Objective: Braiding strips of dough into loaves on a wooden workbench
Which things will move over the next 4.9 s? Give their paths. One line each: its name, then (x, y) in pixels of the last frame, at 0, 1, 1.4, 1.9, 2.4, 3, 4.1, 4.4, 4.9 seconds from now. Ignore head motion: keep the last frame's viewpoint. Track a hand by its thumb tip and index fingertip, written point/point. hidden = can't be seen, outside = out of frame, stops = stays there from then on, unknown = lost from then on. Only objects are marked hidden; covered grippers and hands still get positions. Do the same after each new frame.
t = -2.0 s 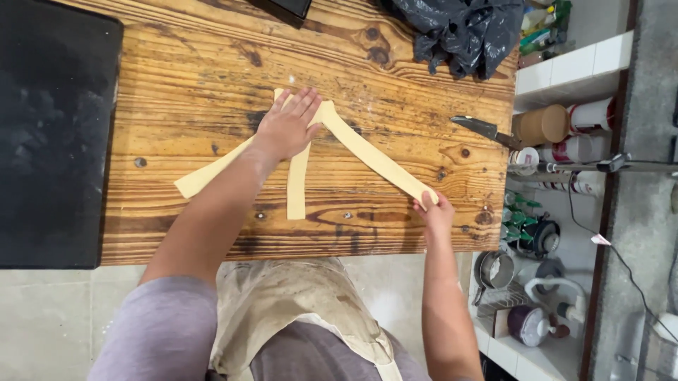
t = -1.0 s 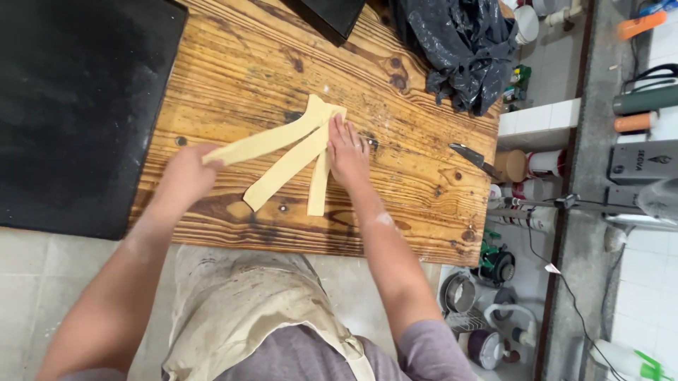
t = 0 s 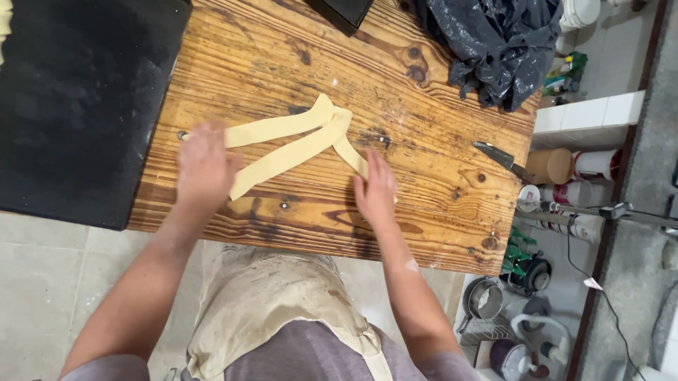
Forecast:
pale yellow three-strand dough braid: (310, 142) (335, 150) (341, 153) (348, 158) (348, 157) (337, 150) (320, 161) (329, 168) (330, 165)
left hand: (239, 161)/(225, 131) (321, 208)/(319, 188) (328, 133)/(331, 122) (341, 157)/(354, 135) (344, 146)/(355, 121) (292, 142)/(291, 120) (311, 259)/(319, 232) (316, 202)/(315, 181) (325, 116)/(333, 94)
right hand: (356, 175)/(365, 148) (361, 195)/(354, 192) (366, 190)/(368, 185) (391, 187)/(399, 176) (384, 199)/(394, 192) (307, 239)/(305, 219) (352, 183)/(341, 178) (350, 226)/(354, 218) (350, 232)/(357, 237)

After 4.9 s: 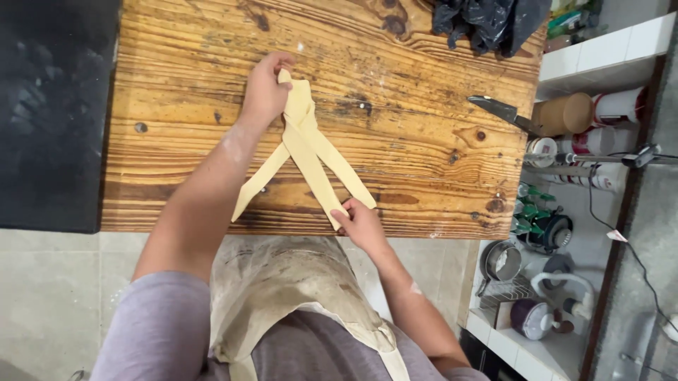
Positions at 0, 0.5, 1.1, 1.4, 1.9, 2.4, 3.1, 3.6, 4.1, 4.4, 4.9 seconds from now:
pale yellow three-strand dough braid: (303, 142) (307, 136) (305, 143) (312, 143) (310, 131) (314, 116) (325, 119) (321, 112) (316, 113) (319, 106) (308, 125)
left hand: (289, 88)/(293, 62) (302, 167)/(307, 137) (296, 173)/(292, 141) (302, 171)/(303, 140) (305, 81)/(299, 42) (305, 151)/(307, 119) (316, 131)/(321, 98) (326, 149)/(331, 117) (325, 150)/(329, 119) (322, 146)/(328, 115) (266, 157)/(249, 127)
right hand: (334, 210)/(343, 215) (351, 198)/(363, 190) (345, 213)/(345, 190) (366, 192)/(371, 176) (372, 184)/(383, 179) (330, 193)/(339, 161) (393, 205)/(377, 188) (367, 170)/(378, 165) (430, 136)/(448, 132) (425, 141)/(437, 128) (307, 184)/(305, 159)

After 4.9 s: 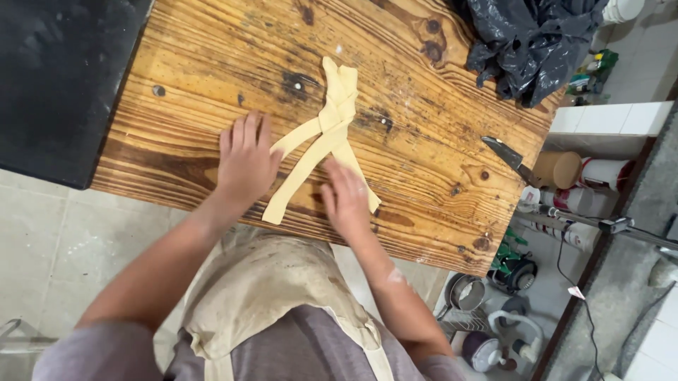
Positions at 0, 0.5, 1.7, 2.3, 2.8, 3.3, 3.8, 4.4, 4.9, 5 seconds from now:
pale yellow three-strand dough braid: (334, 132) (321, 133) (344, 148) (346, 146) (333, 143) (330, 140) (328, 138) (331, 141) stops
left hand: (283, 153)/(274, 120) (283, 196)/(278, 174) (335, 165)/(348, 142) (341, 139)/(357, 114) (290, 214)/(288, 201) (301, 213)/(297, 180) (277, 207)/(280, 182) (321, 232)/(315, 214) (318, 208)/(332, 185) (317, 212)/(331, 189)
right hand: (319, 190)/(323, 165) (323, 167)/(324, 138) (366, 200)/(378, 193) (351, 215)/(350, 204) (311, 216)/(306, 198) (327, 198)/(332, 173) (324, 191)/(321, 167) (350, 204)/(338, 193) (347, 217)/(358, 226) (350, 212)/(365, 206)

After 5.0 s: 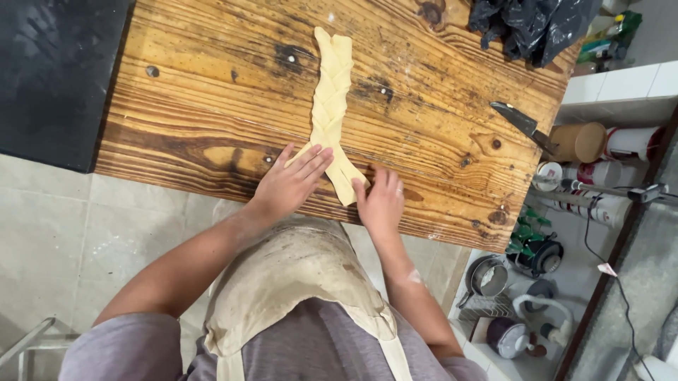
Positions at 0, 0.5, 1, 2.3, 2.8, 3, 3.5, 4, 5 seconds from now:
left hand: (319, 182)/(332, 157) (318, 182)/(324, 160) (278, 170)/(278, 159) (302, 189)/(322, 171) (303, 193)/(326, 178) (308, 194)/(328, 175) (299, 185)/(311, 161) (311, 198)/(327, 175) (296, 189)/(297, 173)
right hand: (353, 181)/(369, 175) (373, 183)/(383, 174) (299, 203)/(293, 182) (332, 189)/(343, 180) (334, 199)/(340, 182) (372, 187)/(376, 170) (313, 188)/(318, 167) (335, 204)/(330, 187) (317, 208)/(312, 189)

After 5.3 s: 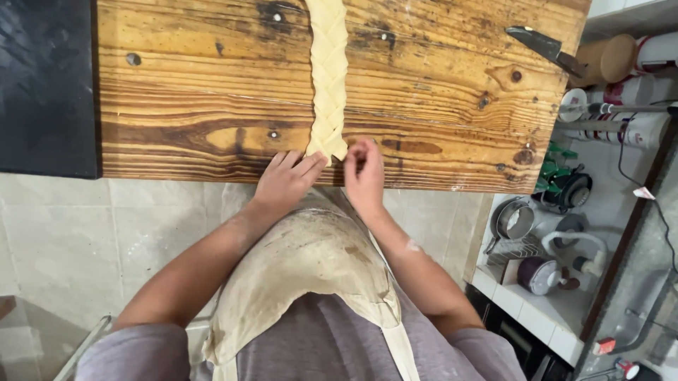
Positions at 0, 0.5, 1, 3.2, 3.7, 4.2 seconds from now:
pale yellow three-strand dough braid: (329, 72) (330, 75) (329, 77) outside stops
right hand: (347, 160)/(352, 142) (349, 168)/(353, 163) (337, 182)/(325, 166) outside unknown

